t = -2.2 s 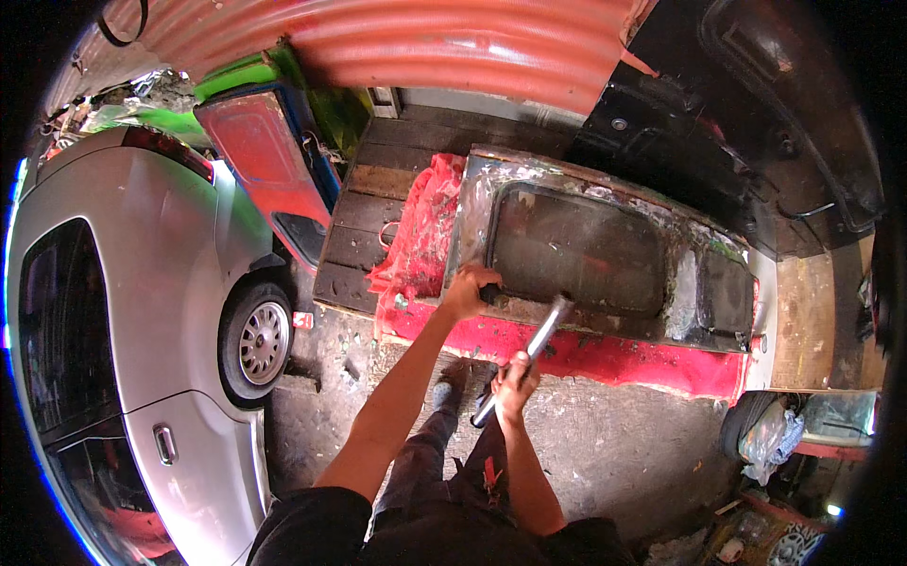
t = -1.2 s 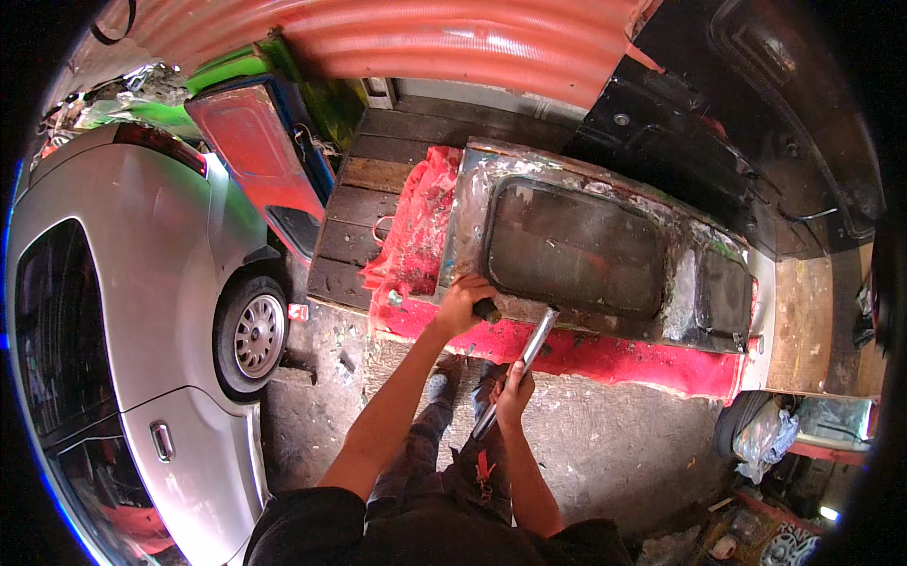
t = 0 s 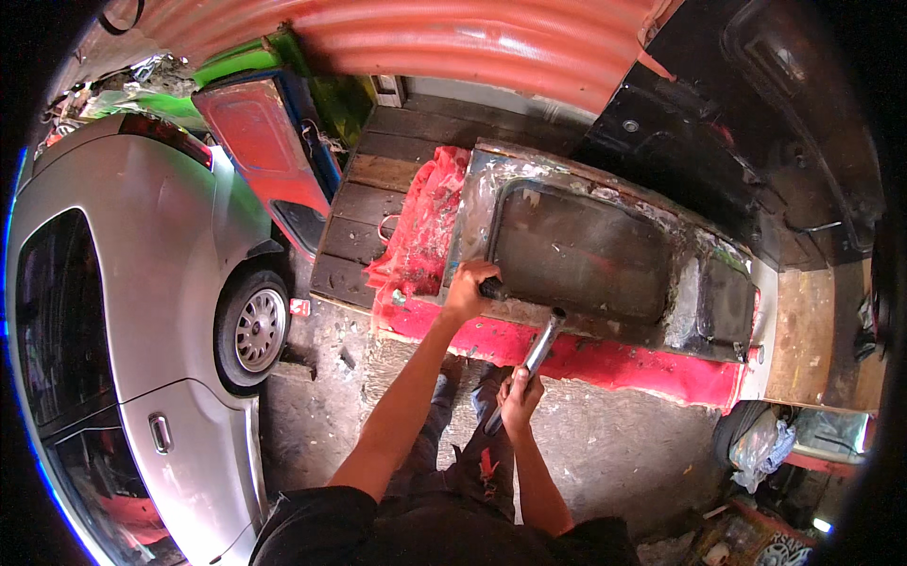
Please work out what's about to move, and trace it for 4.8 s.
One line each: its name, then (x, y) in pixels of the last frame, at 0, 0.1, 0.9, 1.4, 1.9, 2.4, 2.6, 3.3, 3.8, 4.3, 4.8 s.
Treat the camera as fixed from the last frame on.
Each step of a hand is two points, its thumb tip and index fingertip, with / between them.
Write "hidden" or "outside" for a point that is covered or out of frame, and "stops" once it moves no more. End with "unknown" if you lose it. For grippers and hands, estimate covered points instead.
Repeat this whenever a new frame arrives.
shiny metal pipe: (526, 372) (533, 372) (547, 336) (551, 337) (528, 330) (551, 333) (547, 347) (584, 332) (559, 305) (542, 279) (544, 257)
dark-handled chisel: (492, 287) (493, 286) (506, 283) (503, 270) (482, 268) (463, 295) (460, 309) (481, 305) (477, 244) (478, 203) (490, 209)
left hand: (493, 292)/(496, 279) (489, 291)/(496, 280) (506, 284)/(507, 271) (499, 271)/(501, 259) (475, 268)/(479, 249) (464, 291)/(464, 285) (468, 306)/(465, 298) (496, 306)/(480, 289) (499, 254)/(498, 229) (478, 212)/(492, 190) (481, 212)/(499, 188)
right hand: (521, 365)/(512, 373) (527, 367)/(517, 372) (548, 325)/(537, 342) (551, 330)/(538, 345) (519, 318)/(517, 327) (546, 322)/(541, 340) (544, 332)/(539, 348) (572, 322)/(571, 323) (547, 290)/(546, 306) (529, 267)/(529, 281) (532, 251)/(537, 259)

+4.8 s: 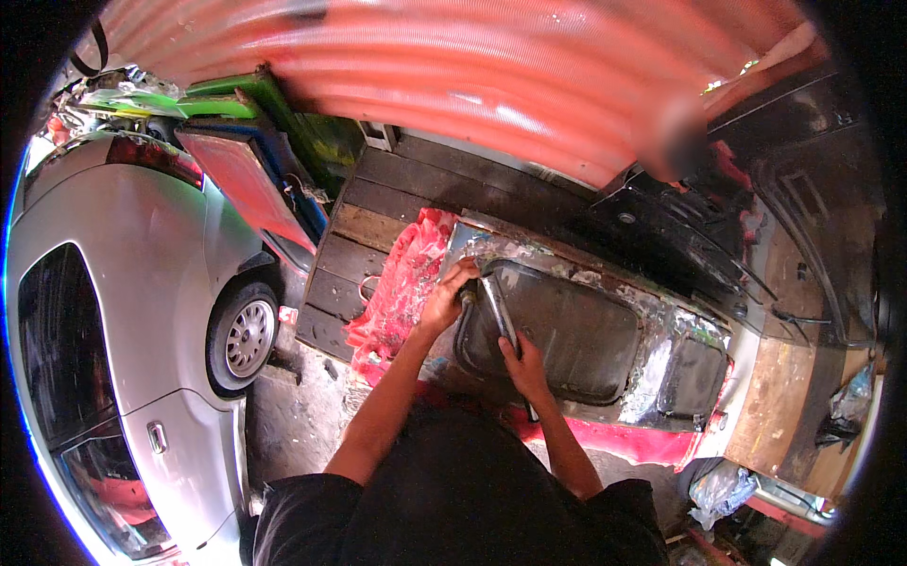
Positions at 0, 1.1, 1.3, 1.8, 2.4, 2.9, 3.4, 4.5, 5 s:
shiny metal pipe: (513, 344) (513, 322) (510, 328) (525, 318) (517, 337) (517, 324) (521, 319) (509, 328) (505, 326)
right hand: (502, 340)/(508, 341) (498, 330)/(514, 319) (495, 332)/(511, 319) (506, 323)/(522, 314) (503, 343)/(518, 328) (503, 325)/(519, 311) (505, 325)/(522, 309) (495, 339)/(512, 324) (492, 337)/(509, 322)

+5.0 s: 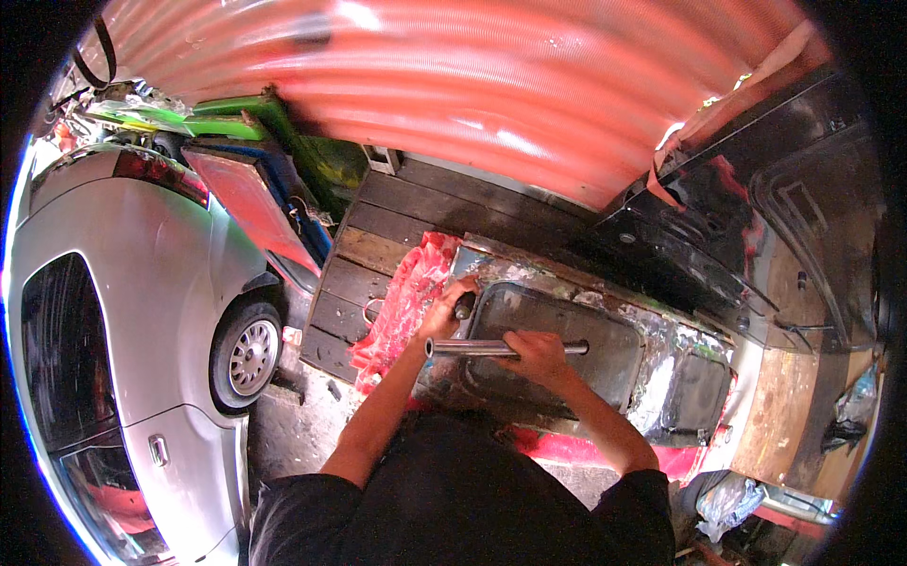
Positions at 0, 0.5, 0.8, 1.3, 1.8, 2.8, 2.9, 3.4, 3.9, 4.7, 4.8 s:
shiny metal pipe: (507, 348) (518, 356) (515, 356) (523, 336) (519, 347) (527, 336) (522, 343) (514, 351) (515, 338) (526, 348) (524, 351)
right hand: (494, 359)/(511, 344) (500, 365)/(517, 352) (503, 365)/(519, 347) (505, 352)/(523, 339) (503, 356)/(521, 341) (509, 342)/(527, 329) (505, 352)/(523, 338) (502, 364)/(517, 348) (498, 347)/(515, 334) (503, 355)/(523, 346) (503, 355)/(523, 344)

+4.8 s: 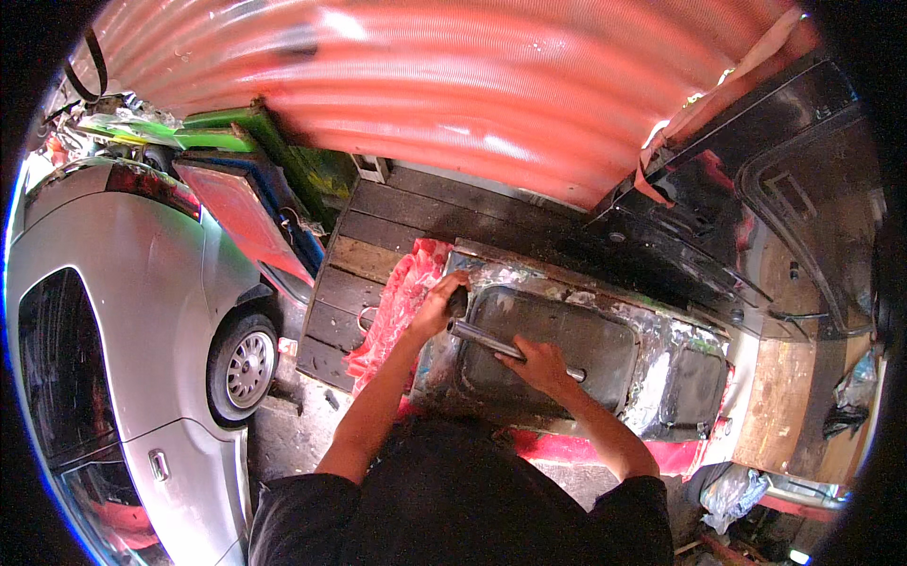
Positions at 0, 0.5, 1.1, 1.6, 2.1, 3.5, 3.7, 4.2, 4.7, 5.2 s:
dark-handled chisel: (458, 301) (469, 304) (471, 293) (468, 296) (476, 311) (465, 293) (463, 298) (472, 315) stops
left hand: (457, 307)/(466, 289) (467, 314)/(475, 290) (469, 298)/(478, 280) (474, 301)/(475, 285) (480, 317)/(482, 300) (479, 300)/(474, 288) (476, 300)/(472, 289) (480, 324)/(477, 312) (486, 322)/(479, 300) (484, 306)/(481, 300)

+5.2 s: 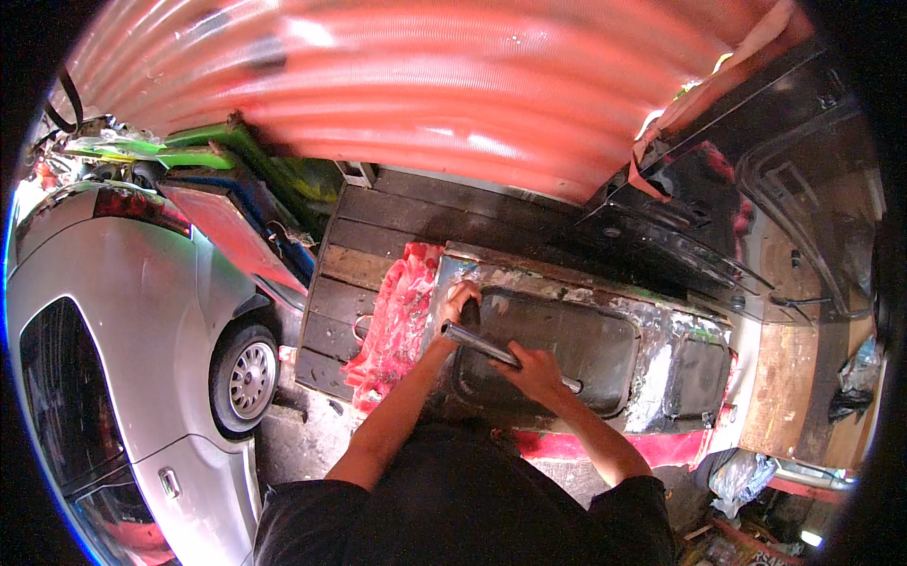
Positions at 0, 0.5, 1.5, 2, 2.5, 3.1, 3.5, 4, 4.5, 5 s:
left hand: (479, 307)/(476, 302) (480, 312)/(475, 302) (476, 304)/(471, 293) (478, 312)/(474, 299) (458, 327)/(463, 302) (463, 324)/(464, 301) (469, 315)/(464, 298) (470, 308)/(466, 294) (473, 305)/(465, 291) (469, 313)/(465, 299)

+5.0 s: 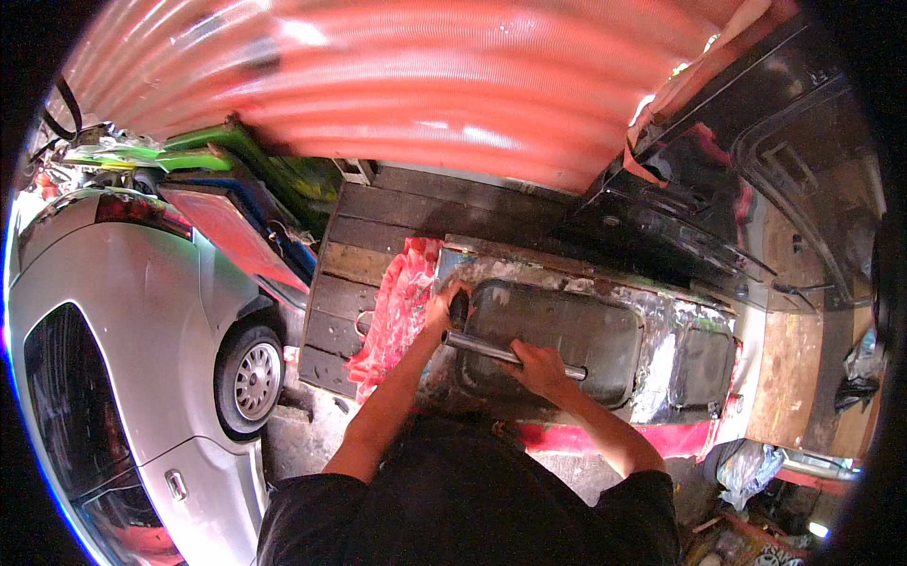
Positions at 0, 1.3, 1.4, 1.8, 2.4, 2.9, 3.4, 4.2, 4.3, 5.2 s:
shiny metal pipe: (516, 358) (514, 356) (516, 357) (508, 356) (514, 338) (506, 354) (506, 355) (515, 337) (518, 339) (517, 344)
dark-handled chisel: (459, 308) (456, 302) (460, 304) (457, 294) (459, 290) (462, 299) (460, 292) stops
right hand: (499, 366)/(514, 351) (502, 368)/(514, 349) (501, 367)/(513, 350) (494, 367)/(507, 349) (496, 351)/(511, 337) (494, 368)/(504, 348) (495, 362)/(504, 344) (498, 347)/(514, 333) stops

